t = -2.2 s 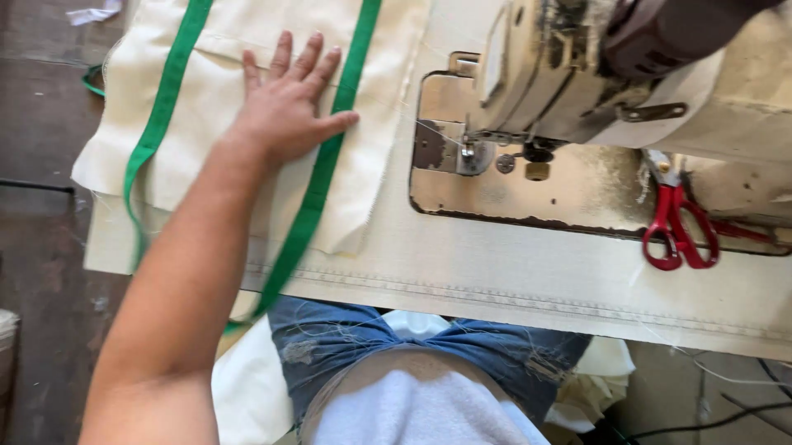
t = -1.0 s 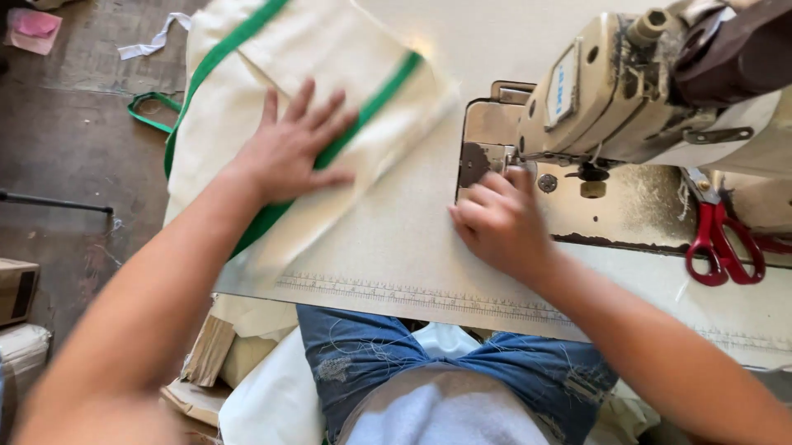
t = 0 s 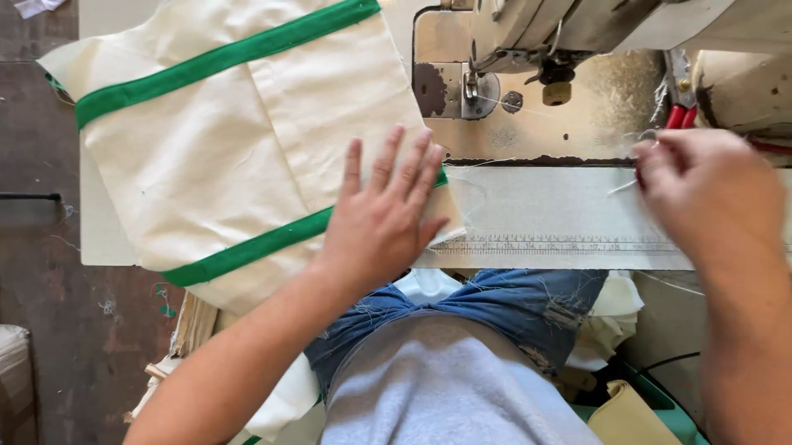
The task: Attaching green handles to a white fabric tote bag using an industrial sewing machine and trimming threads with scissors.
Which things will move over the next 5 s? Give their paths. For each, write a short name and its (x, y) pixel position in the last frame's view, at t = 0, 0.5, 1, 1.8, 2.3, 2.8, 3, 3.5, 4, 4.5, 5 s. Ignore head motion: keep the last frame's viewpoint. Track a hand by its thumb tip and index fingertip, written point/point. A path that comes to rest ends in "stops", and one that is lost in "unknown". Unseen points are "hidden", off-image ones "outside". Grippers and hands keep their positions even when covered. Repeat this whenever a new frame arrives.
white tote bag with green handles: (260, 142) (253, 166) (253, 166) (222, 155) (264, 145) (290, 154) (301, 150) (320, 165) (332, 170) (337, 183) (335, 180)
red-handled scissors: (679, 109) (669, 144) (573, 317) (671, 145) (672, 99) stops
left hand: (449, 222)/(438, 150) (439, 213)/(406, 141) (430, 230)/(398, 151) (351, 83)/(312, 39) (343, 60)/outside (387, 114)/(351, 45) (430, 142)/(431, 105) (450, 177)/(463, 123) (460, 163)/(452, 100) (472, 171)/(467, 104) (477, 163)/(467, 103)
right hand: (638, 149)/(658, 142) (658, 163)/(683, 141) (581, 352)/(588, 365) (631, 183)/(669, 194) (572, 109)/(572, 124) (567, 140)/(576, 119) (531, 176)/(532, 165) (468, 171)/(476, 145) (476, 139)/(473, 121) (489, 125)/(485, 71) (611, 247)/(582, 232)

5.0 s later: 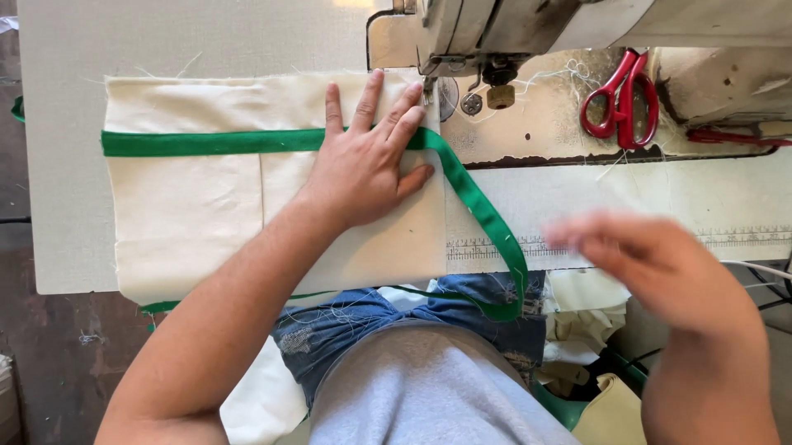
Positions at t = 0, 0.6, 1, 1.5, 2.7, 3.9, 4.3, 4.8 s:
white tote bag with green handles: (278, 195) (278, 219) (282, 201) (285, 223) (286, 177) (285, 155) (287, 145) (281, 114)
left hand: (436, 168)/(424, 108) (437, 295)/(403, 168) (329, 231)/(296, 170) (336, 229)/(299, 169) (432, 227)/(429, 151) (429, 243)/(429, 172) (431, 259)/(428, 173) (432, 231)/(429, 144)
right hand: (570, 247)/(543, 232) (380, 380)/(388, 352) (432, 297)/(442, 261) (424, 321)/(414, 309) (433, 272)/(438, 230) (455, 276)/(440, 258) (451, 281)/(434, 263) (450, 249)/(433, 232)

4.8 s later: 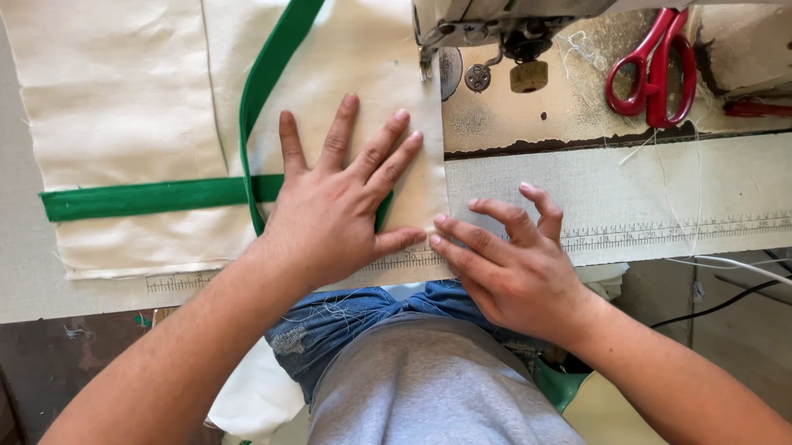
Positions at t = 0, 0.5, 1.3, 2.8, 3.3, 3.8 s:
white tote bag with green handles: (235, 105) (224, 49) outside (48, 75) (54, 243) (77, 242)
red-handled scissors: (656, 59) (656, 59) (656, 59) (656, 59) (643, 58) (448, 332)
left hand: (427, 237)/(420, 133) (425, 156)/(413, 46) (425, 50)/outside outside (254, 148)/(160, 81) (268, 158)/(177, 96)
right hand: (449, 260)/(429, 241) (439, 187)/(425, 164) unknown

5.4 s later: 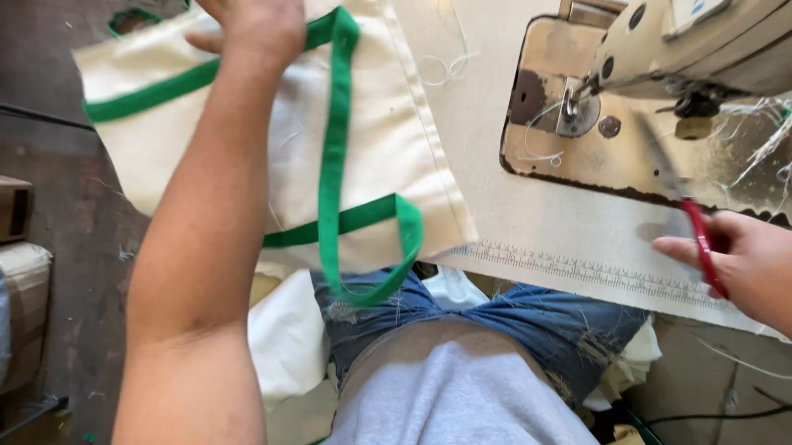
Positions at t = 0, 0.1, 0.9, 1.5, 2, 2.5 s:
white tote bag with green handles: hidden (270, 148) (359, 171) stops
red-handled scissors: (691, 213) (729, 207) (742, 159) stops
right hand: (654, 244)/(689, 258) (685, 239)/(722, 253) (438, 236)/(433, 181) (438, 235)/(432, 178) (433, 231)/(429, 174) (430, 243)/(425, 185)

